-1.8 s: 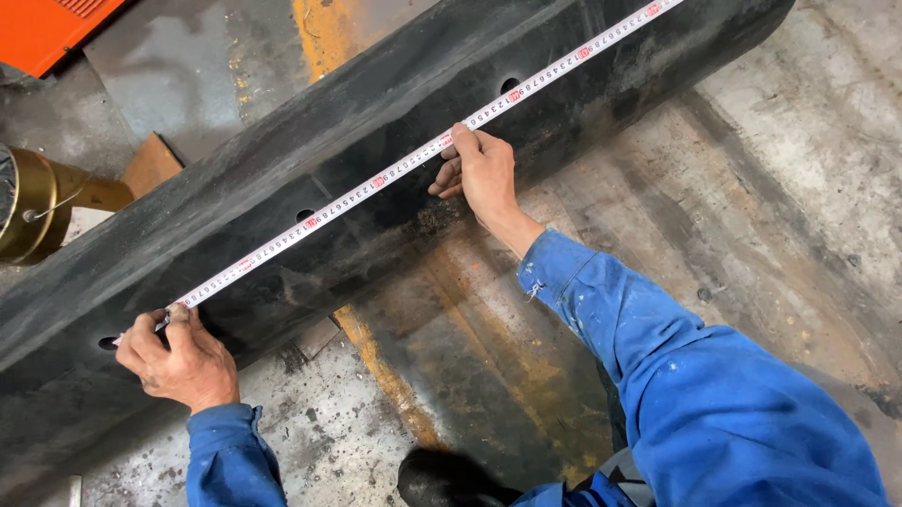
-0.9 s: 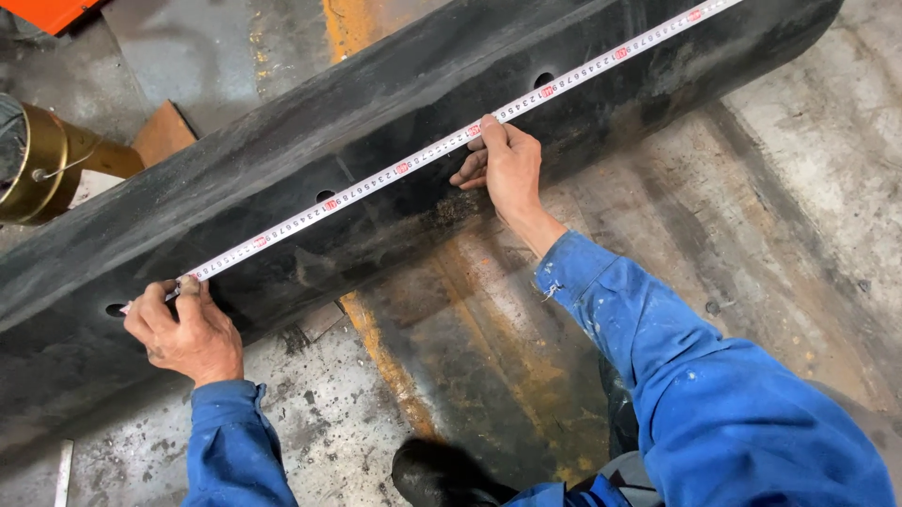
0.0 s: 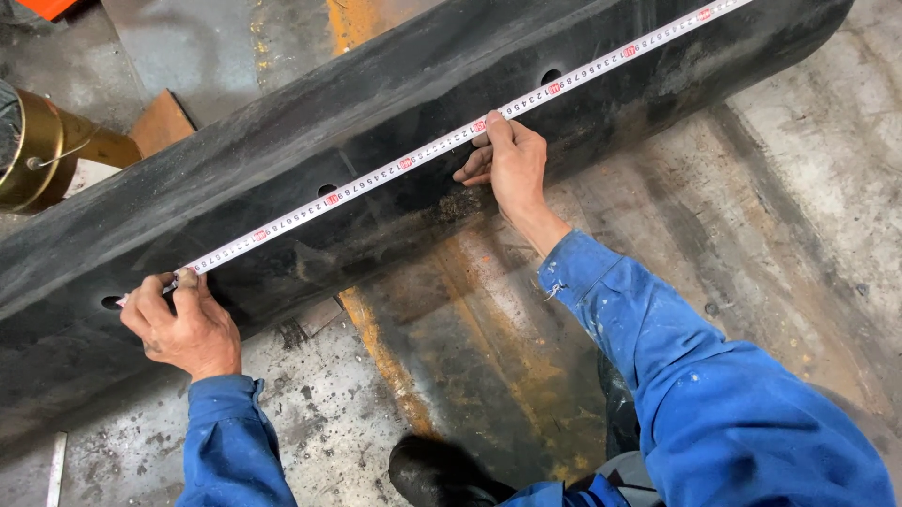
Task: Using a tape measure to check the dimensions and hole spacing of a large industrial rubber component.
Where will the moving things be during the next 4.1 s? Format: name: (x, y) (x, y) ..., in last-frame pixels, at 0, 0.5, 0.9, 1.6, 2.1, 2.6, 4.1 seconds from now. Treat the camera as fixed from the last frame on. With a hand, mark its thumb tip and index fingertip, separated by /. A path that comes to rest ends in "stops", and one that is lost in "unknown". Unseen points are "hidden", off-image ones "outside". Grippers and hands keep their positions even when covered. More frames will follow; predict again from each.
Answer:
white measuring tape strip: (478, 127) (480, 126) (482, 132) (489, 151) (490, 153) (486, 155) (476, 139)
left hand: (193, 284)/(195, 288) (197, 282)/(197, 287) (197, 280)/(196, 281) (210, 282)/(199, 278) (216, 280)/(202, 276) (217, 284)/(204, 280) (218, 291)/(201, 288)
right hand: (496, 112)/(475, 140) (497, 113)/(477, 142) (496, 118)/(478, 146) (511, 137)/(495, 163) (512, 139)/(498, 164) (507, 142)/(494, 166) (496, 123)/(485, 150)

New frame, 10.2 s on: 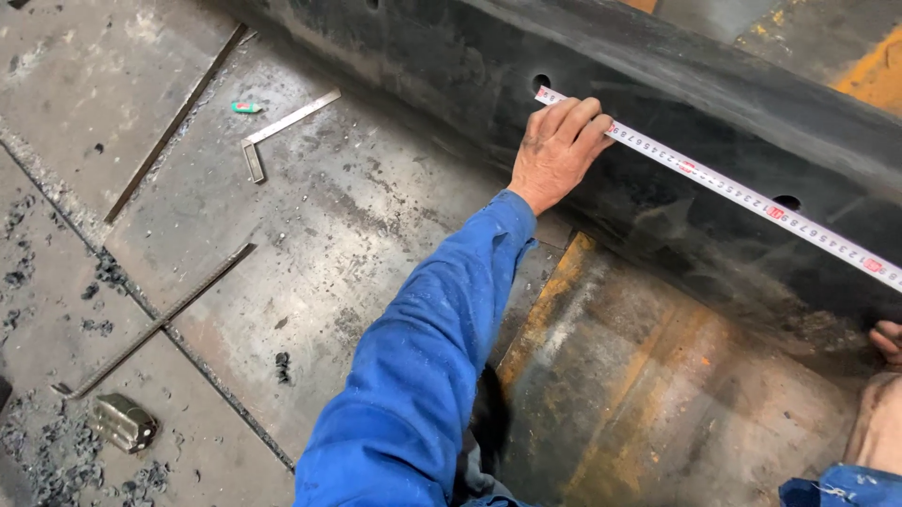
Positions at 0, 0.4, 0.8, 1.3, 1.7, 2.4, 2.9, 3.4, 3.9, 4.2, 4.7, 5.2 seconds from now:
white measuring tape strip: (846, 251) (876, 284) outside outside outside outside outside outside outside outside outside outside
left hand: (609, 137)/(608, 117) (615, 150)/(615, 129) (598, 149)/(600, 130) (597, 149)/(599, 132) (622, 143)/(622, 132) (643, 142)/(650, 128) (643, 143)/(646, 132) (635, 147)/(641, 133) (643, 147)/(648, 125) (639, 148)/(644, 129) (648, 148)/(648, 131) (653, 147)/(657, 130)
right hand: outside/(893, 333) outside outside outside outside outside outside outside outside outside outside outside

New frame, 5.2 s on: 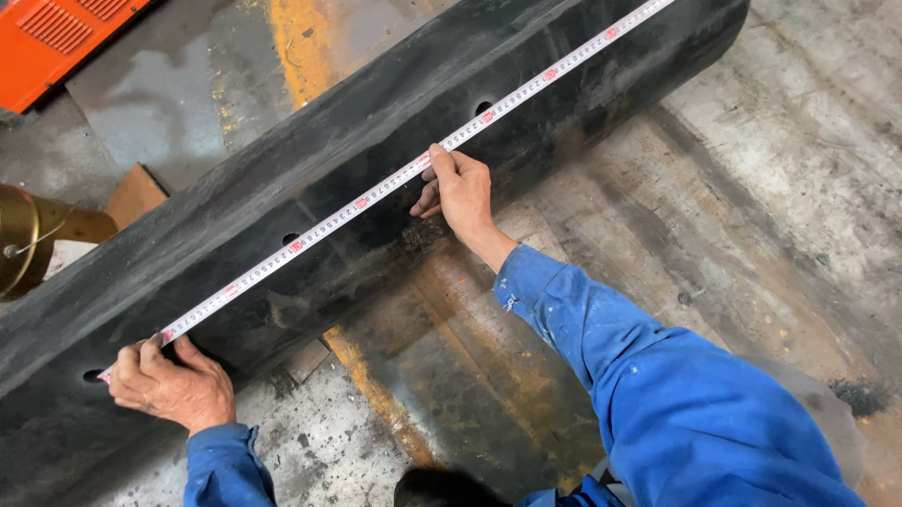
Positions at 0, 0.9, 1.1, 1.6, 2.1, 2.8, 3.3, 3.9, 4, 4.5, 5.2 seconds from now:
white measuring tape strip: (424, 161) (439, 162) (437, 162) (438, 164) (432, 168) (395, 186) (388, 183) (402, 170) (406, 168) (381, 184) (267, 321)
left hand: (183, 347)/(162, 347) (195, 334)/(176, 334) (197, 336)/(175, 337) (200, 338)/(179, 340) (208, 344)/(184, 343) (211, 378)/(179, 382) (209, 387)/(170, 395) (217, 379)/(180, 387) (218, 379)/(181, 387) (217, 382)/(197, 374) (220, 391)/(206, 386)
right hand: (435, 147)/(425, 177) (451, 148)/(438, 176) (450, 149)/(437, 177) (450, 151)/(439, 179) (442, 155)/(435, 181) (428, 157)/(430, 184) (446, 130)/(445, 147) (465, 119)/(462, 132) (473, 115)/(468, 126) (480, 109)/(477, 122) (265, 354)/(231, 361)

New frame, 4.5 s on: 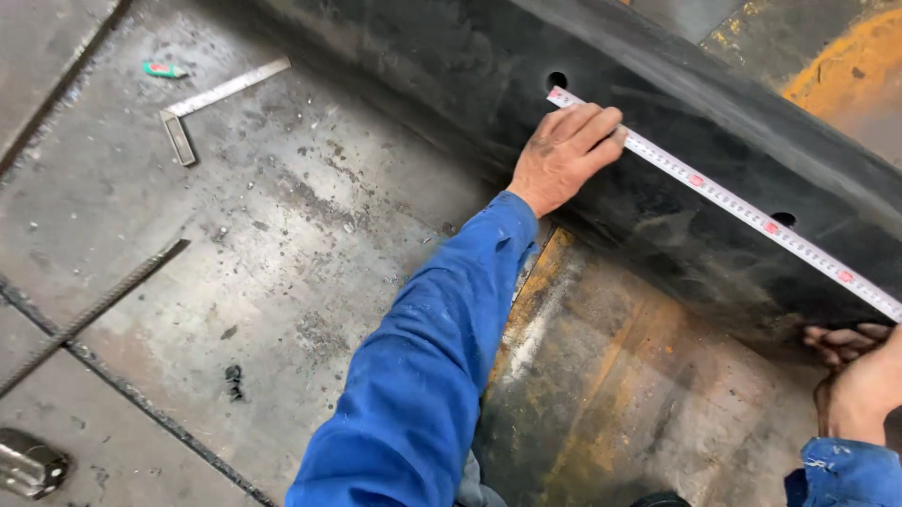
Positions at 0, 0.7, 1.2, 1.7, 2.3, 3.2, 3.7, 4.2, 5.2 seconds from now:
white measuring tape strip: (860, 286) (802, 257) (804, 397) (770, 427) outside (701, 446) (635, 368) (569, 201) (594, 185)
left hand: (602, 152)/(620, 133) (608, 167)/(621, 153) (594, 257)/(611, 247) (678, 325)/(664, 342) (640, 295)/(635, 300) (560, 280)/(568, 273) (381, 90)/(401, 101) (431, 72)/(445, 83) (413, 39)/(422, 59)
right hand: (895, 341)/(866, 334) (665, 211)/(668, 184) (703, 353)/(704, 333) (739, 465)/(739, 439) (799, 382)/(794, 359) (621, 393)/(624, 341) (604, 356)/(622, 326) (620, 252)/(651, 227) (818, 347)/(790, 344)

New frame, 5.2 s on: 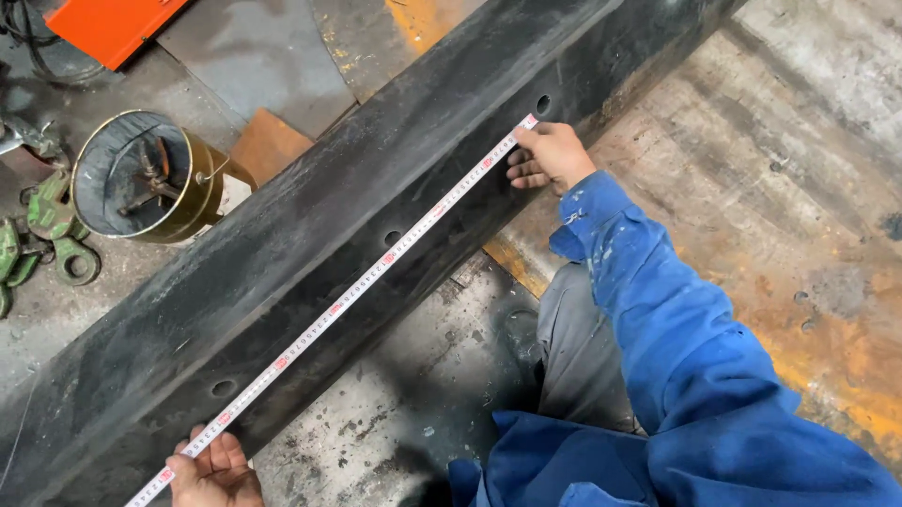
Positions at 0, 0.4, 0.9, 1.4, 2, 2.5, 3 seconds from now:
white measuring tape strip: (333, 310) (341, 302) (300, 342) (293, 349) (336, 313) (351, 299) (351, 299)
left hand: (165, 461)/(189, 445) (170, 463)/(193, 441) (180, 440)/(198, 423) (174, 444)/(199, 440) (151, 473)/(176, 456) (167, 454)/(204, 435) (169, 457)/(192, 441)
right hand: (515, 131)/(513, 143) (531, 112)/(530, 127) (553, 120)/(545, 135) (549, 126)/(541, 139) (536, 127)/(527, 147) (545, 126)/(539, 140) (537, 127)/(534, 143)

